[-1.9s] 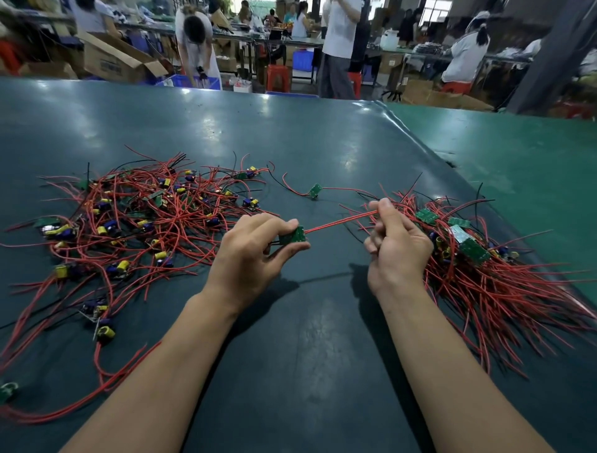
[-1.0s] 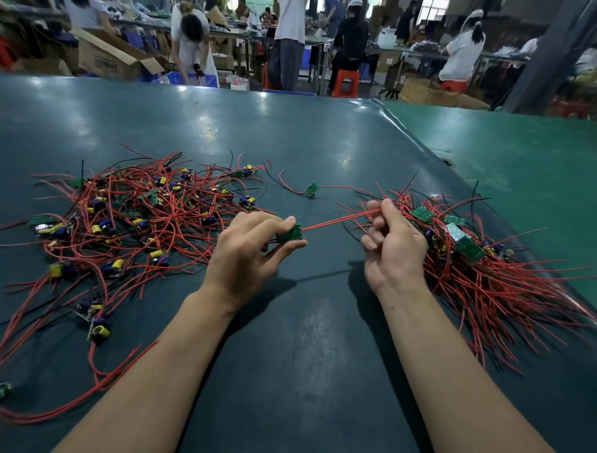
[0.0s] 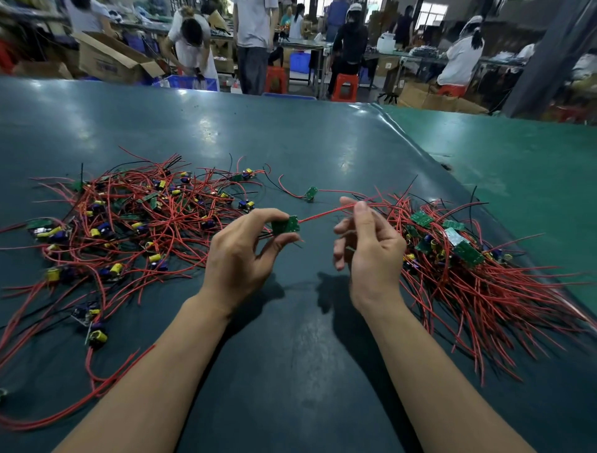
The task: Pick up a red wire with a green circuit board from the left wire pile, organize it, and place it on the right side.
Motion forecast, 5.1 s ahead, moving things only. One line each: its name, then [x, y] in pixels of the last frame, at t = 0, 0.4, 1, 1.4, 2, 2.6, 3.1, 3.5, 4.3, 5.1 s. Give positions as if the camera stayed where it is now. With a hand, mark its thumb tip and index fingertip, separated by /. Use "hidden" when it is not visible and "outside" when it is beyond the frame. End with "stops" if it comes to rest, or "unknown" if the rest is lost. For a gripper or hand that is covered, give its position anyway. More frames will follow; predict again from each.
green circuit board with red wires: [285, 225] [282, 225] [280, 221] [321, 209] [317, 217] [390, 218] [376, 228] stops
left hand: [293, 232]/[282, 217] [292, 232]/[280, 218] [284, 225]/[271, 206] [278, 226]/[275, 222] [267, 218]/[272, 210] [206, 219]/[186, 214] [180, 219]/[169, 221] [161, 201]/[156, 190] [154, 231]/[136, 220] [152, 217]/[126, 207]
right hand: [357, 203]/[339, 204] [329, 223]/[325, 208] [307, 220]/[300, 248] [310, 221]/[301, 232] [320, 214]/[307, 224] [388, 216]/[376, 221] [427, 229]/[396, 214] [294, 231]/[291, 271] [300, 230]/[296, 266] [301, 230]/[297, 264]

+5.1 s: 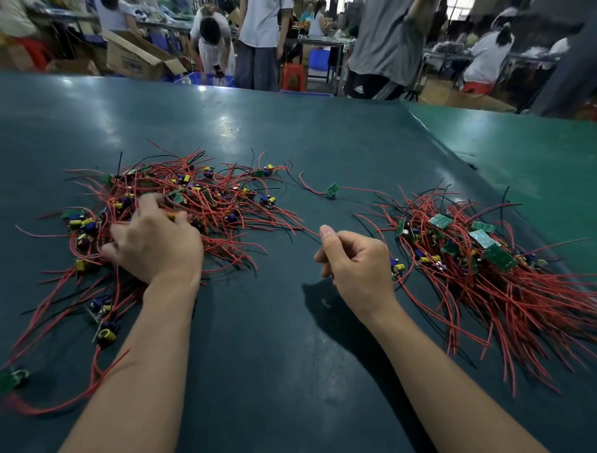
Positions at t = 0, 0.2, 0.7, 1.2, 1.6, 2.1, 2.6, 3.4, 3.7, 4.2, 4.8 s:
green circuit board with red wires: [171, 215] [175, 190] [203, 176] [328, 214] [407, 198] [365, 209] [339, 237] [314, 226] [306, 221] [293, 215] [309, 215]
left hand: [177, 210]/[153, 199] [182, 185]/[148, 167] [202, 176]/[175, 144] [321, 228]/[322, 227] [288, 235]/[271, 228] [281, 223]/[268, 233] [335, 233]/[340, 226] [320, 229]/[312, 237] [310, 222]/[314, 229] [292, 209]/[293, 215] [318, 222]/[297, 202]
right hand: [324, 226]/[319, 261] [323, 226]/[319, 261] [323, 227]/[318, 260] [333, 214]/[323, 214] [408, 197]/[403, 194] [370, 204]/[359, 203] [336, 214]/[332, 224] [324, 224]/[321, 229] [337, 211]/[333, 220] [414, 204]/[396, 210] [319, 227]/[316, 211]

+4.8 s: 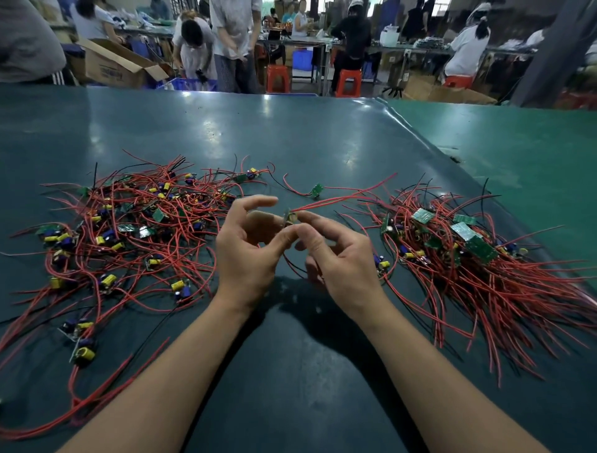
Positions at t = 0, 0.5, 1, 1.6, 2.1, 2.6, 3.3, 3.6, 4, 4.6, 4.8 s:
green circuit board with red wires: [290, 219] [304, 230] [311, 237] [312, 234] [291, 228] [360, 211] [404, 245] [405, 248] [407, 253] [410, 259] [410, 259]
left hand: [300, 224]/[277, 206] [305, 232]/[296, 231] [312, 234]/[303, 235] [310, 232]/[303, 233] [293, 230]/[288, 205] [252, 208]/[248, 211] [211, 234]/[192, 227] [208, 235]/[189, 226] [215, 229]/[196, 225] [198, 223]/[191, 214] [189, 190]/[184, 181]
right hand: [300, 229]/[297, 214] [313, 217]/[301, 226] [379, 198]/[359, 207] [391, 208]/[371, 211] [296, 230]/[286, 241] [357, 200]/[345, 223] [408, 234]/[369, 236] [369, 218]/[352, 225] [366, 225]/[360, 241] [317, 237]/[322, 268] [313, 235]/[317, 262]

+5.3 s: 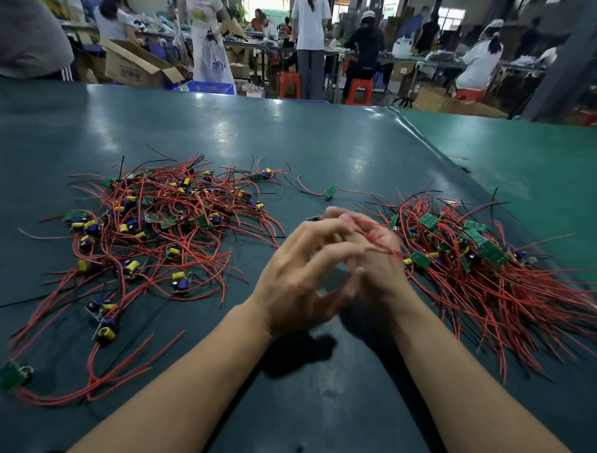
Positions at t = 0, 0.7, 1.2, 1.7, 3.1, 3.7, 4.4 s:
green circuit board with red wires: [258, 216] [315, 242] [319, 230] [320, 229] [322, 229] [327, 266] [309, 244]
left hand: [356, 261]/[357, 247] [302, 231]/[304, 233] [309, 232]/[303, 227] [315, 234]/[309, 226] [318, 236]/[322, 241] [338, 257]/[322, 267] [314, 236]/[302, 249]
right hand: [333, 227]/[326, 217] [340, 222]/[329, 228] [322, 227]/[319, 233] [372, 209]/[369, 210] [332, 217]/[326, 224] [370, 205]/[362, 217] [414, 198]/[383, 204]

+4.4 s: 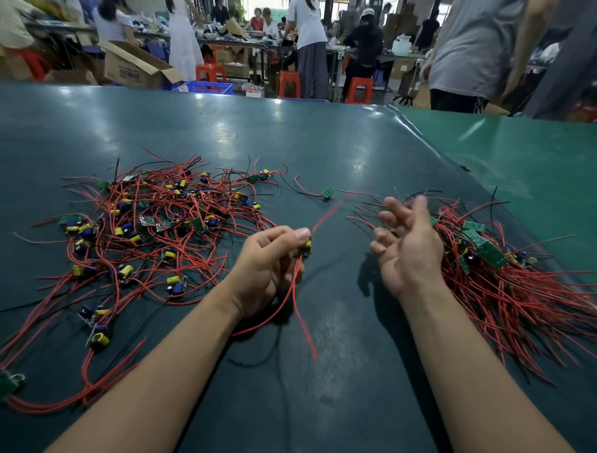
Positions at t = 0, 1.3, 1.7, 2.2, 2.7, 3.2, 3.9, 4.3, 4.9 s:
green circuit board with red wires: [304, 246] [286, 220] [288, 206] [317, 235] [309, 228] [300, 228] [409, 202] [413, 240] [413, 240]
left hand: [309, 238]/[297, 251] [281, 212]/[302, 212] [285, 217]/[287, 202] [324, 247]/[318, 225] [312, 237]/[308, 219] [294, 212]/[289, 236] [265, 194]/[276, 231] [241, 233]/[227, 223] [222, 217]/[203, 215]
right hand: [411, 198]/[380, 204] [316, 235]/[304, 220] [317, 238]/[303, 227] [349, 210]/[340, 212] [407, 199]/[406, 213] [293, 251]/[299, 227] [398, 204]/[380, 222] [351, 209]/[335, 240] [339, 214]/[329, 246]

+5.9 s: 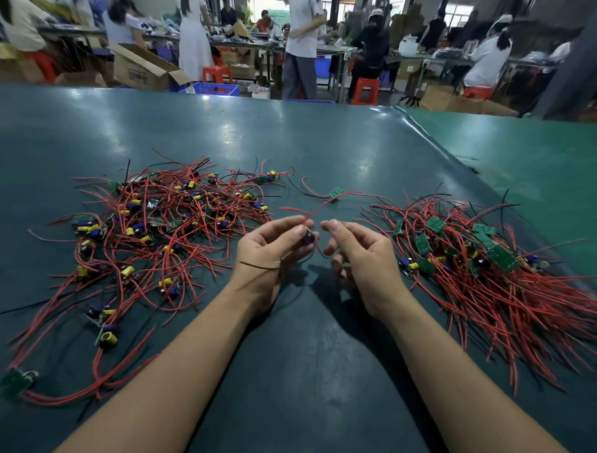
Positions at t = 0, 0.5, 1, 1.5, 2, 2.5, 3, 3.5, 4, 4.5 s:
green circuit board with red wires: [307, 237] [317, 255] [326, 237] [320, 255] [320, 257] [312, 254] [317, 259] [324, 264] stops
left hand: [304, 231]/[306, 220] [325, 241]/[323, 244] [322, 237]/[329, 238] [323, 243]/[340, 255] [330, 243]/[347, 259] [321, 237]/[336, 247] [325, 243]/[342, 256] [334, 250]/[347, 270] [342, 251]/[350, 270] [333, 260]/[345, 278]
right hand: [328, 225]/[322, 230] [326, 231]/[324, 240] [345, 218]/[332, 222] [326, 226]/[323, 234] [332, 229]/[332, 238] [326, 230]/[332, 236] [333, 224]/[321, 233] [341, 222]/[335, 231] [345, 218]/[336, 232] [400, 200]/[387, 211]

